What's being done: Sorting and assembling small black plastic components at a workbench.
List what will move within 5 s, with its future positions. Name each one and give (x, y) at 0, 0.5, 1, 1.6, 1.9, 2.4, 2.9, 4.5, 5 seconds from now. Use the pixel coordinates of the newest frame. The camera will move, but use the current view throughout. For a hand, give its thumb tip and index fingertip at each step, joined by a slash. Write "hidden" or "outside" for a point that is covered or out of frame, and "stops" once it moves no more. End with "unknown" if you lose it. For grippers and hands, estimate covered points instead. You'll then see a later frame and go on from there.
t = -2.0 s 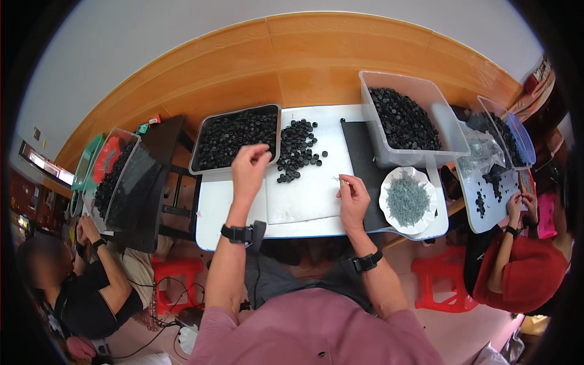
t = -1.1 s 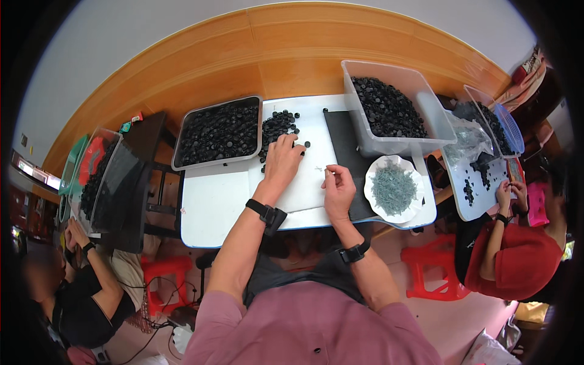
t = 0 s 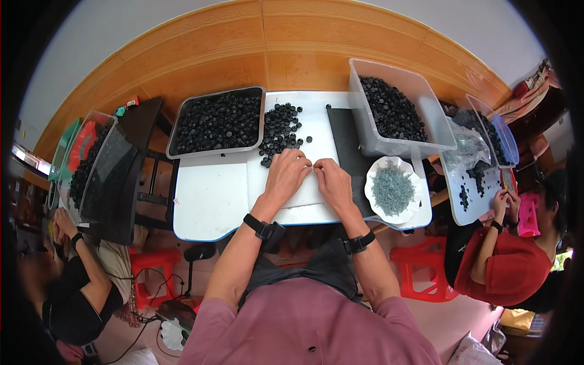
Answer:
small black plastic wheel: hidden hidden hidden hidden hidden (267, 168) (261, 166) (291, 177) (292, 178)
left hand: (308, 170)/(309, 165) (309, 172)/(307, 170) (314, 174)/(311, 173) (311, 168)/(308, 167) (298, 167)/(296, 162) (270, 174)/(268, 165) (266, 172)/(262, 163) (290, 181)/(289, 174) (292, 181)/(292, 173)
right hand: (317, 169)/(319, 166) (317, 170)/(316, 167) (320, 170)/(319, 164) (321, 169)/(319, 162) (320, 169)/(319, 164) (320, 172)/(318, 167) (315, 173)/(315, 169) (301, 178)/(300, 174) (299, 179)/(299, 175)

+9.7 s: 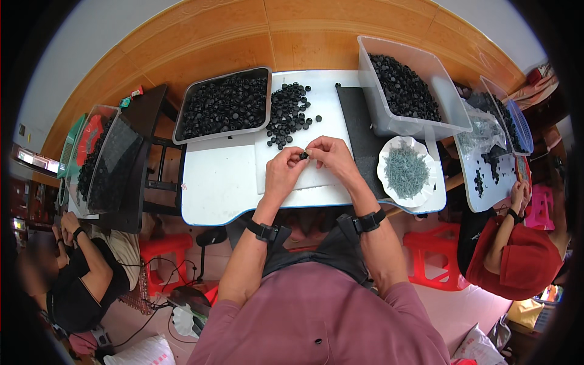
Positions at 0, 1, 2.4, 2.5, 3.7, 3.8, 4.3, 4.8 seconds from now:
right hand: (308, 152)/(308, 153) (309, 156)/(309, 154) (311, 153)/(311, 153) (311, 153)/(311, 153) (309, 156)/(308, 156) (309, 156)/(308, 156) (308, 156)/(305, 156) (321, 151)/(317, 147)

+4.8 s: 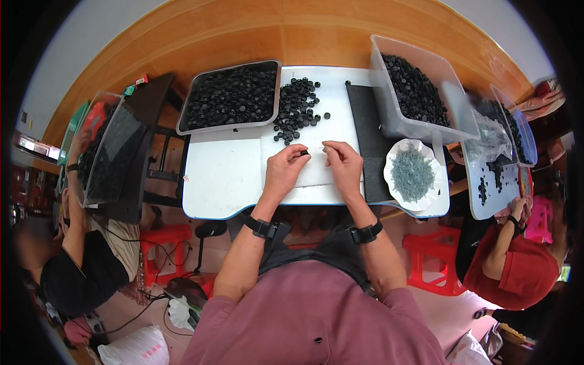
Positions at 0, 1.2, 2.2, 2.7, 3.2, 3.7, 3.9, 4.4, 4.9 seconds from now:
small black plastic wheel: hidden hidden (288, 144) (305, 151) (309, 153) stops
left hand: (309, 157)/(305, 150) (302, 147)/(300, 140) (293, 147)/(286, 141) (309, 156)/(306, 148) stops
right hand: (328, 148)/(324, 143) (331, 148)/(328, 143) (328, 147)/(328, 140) (320, 152)/(321, 148) (319, 155)/(318, 152) (318, 158)/(317, 153) (319, 156)/(318, 152) (318, 157)/(318, 152) (334, 123)/(333, 115)

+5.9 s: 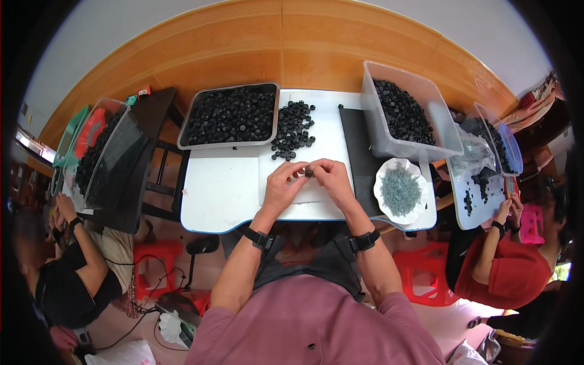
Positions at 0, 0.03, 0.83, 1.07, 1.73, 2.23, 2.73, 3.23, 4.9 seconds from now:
small black plastic wheel: (300, 172) (300, 173) (304, 168) (304, 168) (308, 167) (330, 157) (328, 158) (315, 163) (312, 167)
left hand: (307, 178)/(306, 164) (306, 177)/(306, 164) (268, 160)/(270, 153) (262, 159)/(265, 153) (286, 170)/(287, 163) (303, 147)/(302, 138) (310, 144)/(308, 138) (304, 166)/(302, 157) (306, 174)/(307, 163)
right hand: (312, 165)/(307, 168) (311, 166)/(306, 168) (296, 204)/(297, 200) (323, 227)/(326, 226) (302, 168)/(309, 164) (326, 158)/(328, 156) (323, 160)/(327, 158) (315, 167)/(316, 161) (314, 169)/(315, 164)

